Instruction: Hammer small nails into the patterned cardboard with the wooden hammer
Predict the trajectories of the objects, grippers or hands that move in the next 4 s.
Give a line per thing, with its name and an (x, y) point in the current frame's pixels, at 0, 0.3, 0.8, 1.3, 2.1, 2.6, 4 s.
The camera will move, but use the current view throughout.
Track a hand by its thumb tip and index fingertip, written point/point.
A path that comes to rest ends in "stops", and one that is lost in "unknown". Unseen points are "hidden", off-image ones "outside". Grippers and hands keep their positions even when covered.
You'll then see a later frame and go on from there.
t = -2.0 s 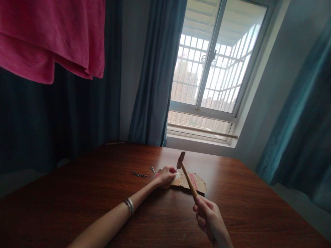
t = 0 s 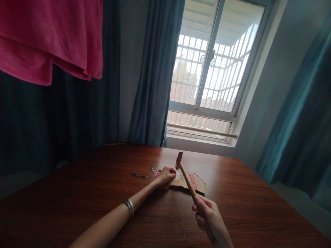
wooden-handled hammer: (190, 187) (191, 186) (191, 186) (191, 187) (190, 187) (195, 188) (217, 196)
right hand: (196, 196)/(194, 201) (197, 195)/(194, 201) (196, 194)/(194, 199) (196, 195)/(194, 202) (196, 195)/(194, 202) (201, 198)/(196, 199) (218, 209)/(220, 203)

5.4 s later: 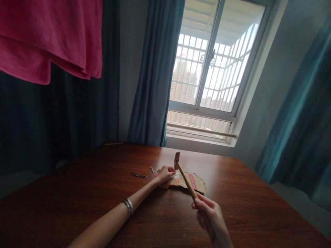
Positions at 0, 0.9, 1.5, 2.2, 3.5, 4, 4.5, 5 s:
wooden-handled hammer: (190, 188) (191, 189) (216, 196) (219, 199) stops
small metal nail: hidden hidden hidden hidden hidden hidden (139, 171) (163, 165)
left hand: (176, 173)/(175, 173) (177, 173)/(176, 173) (175, 173)/(176, 173) (176, 173)/(176, 173) (151, 160)/(144, 162) unknown
right hand: (198, 198)/(193, 193) (198, 197)/(194, 192) (216, 206)/(220, 200) (222, 211)/(222, 205) (211, 198)/(210, 192) (192, 170)/(191, 170) (193, 173)/(191, 172) (182, 171)/(179, 171)

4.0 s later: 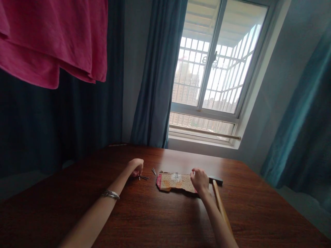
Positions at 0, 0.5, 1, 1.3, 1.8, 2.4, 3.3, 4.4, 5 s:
wooden-handled hammer: (220, 203) (220, 203) (220, 203) (220, 203) (220, 203) (220, 203) (220, 203) (220, 204) (196, 192)
small metal nail: hidden (142, 173) (165, 168) (177, 171) (183, 173) (180, 174) stops
right hand: (194, 173)/(193, 172) (195, 176)/(194, 175) (185, 174)/(182, 173) (180, 175)/(178, 173) (185, 171)/(184, 171) (183, 174)/(180, 174) (182, 177)/(179, 177) (224, 214)/(225, 215) (204, 197)/(201, 203)

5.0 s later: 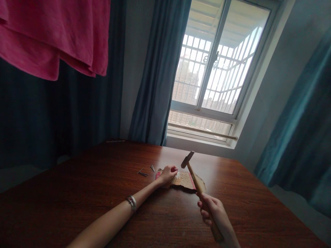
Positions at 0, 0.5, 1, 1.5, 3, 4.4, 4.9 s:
wooden-handled hammer: (198, 187) (194, 189) (193, 188) (193, 188) (193, 188) (220, 203) (221, 205)
right hand: (203, 193)/(200, 198) (197, 193)/(194, 199) (196, 193)/(195, 204) (196, 192)/(195, 203) (197, 196)/(197, 207) (225, 217)/(223, 214) (219, 213)/(222, 204)

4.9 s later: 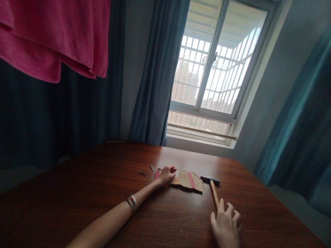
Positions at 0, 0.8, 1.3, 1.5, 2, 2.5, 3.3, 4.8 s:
small metal nail: hidden hidden (141, 170) (142, 168) (159, 158) (181, 170) (185, 171) (176, 173)
left hand: (175, 173)/(176, 172) (146, 163)/(144, 161) (145, 174)/(141, 169) (145, 173)/(142, 169) (160, 158)/(159, 160) (182, 170)/(182, 172) (168, 158)/(169, 157) (176, 172)/(176, 169)
right hand: (216, 211)/(219, 202) (188, 178)/(187, 177) (188, 179)/(187, 177) (188, 179)/(187, 176) (186, 175)/(182, 173) (182, 173)/(179, 172) (187, 170)/(185, 170) (178, 173)/(176, 173)

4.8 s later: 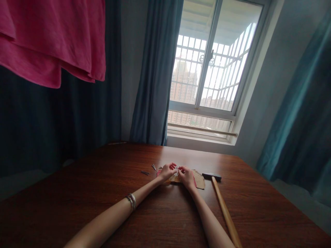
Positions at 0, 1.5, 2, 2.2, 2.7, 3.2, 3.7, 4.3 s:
wooden-handled hammer: (220, 200) (220, 200) (221, 197) (221, 196) (204, 179) (192, 180) stops
right hand: (179, 170)/(178, 170) (220, 192)/(222, 190) unknown

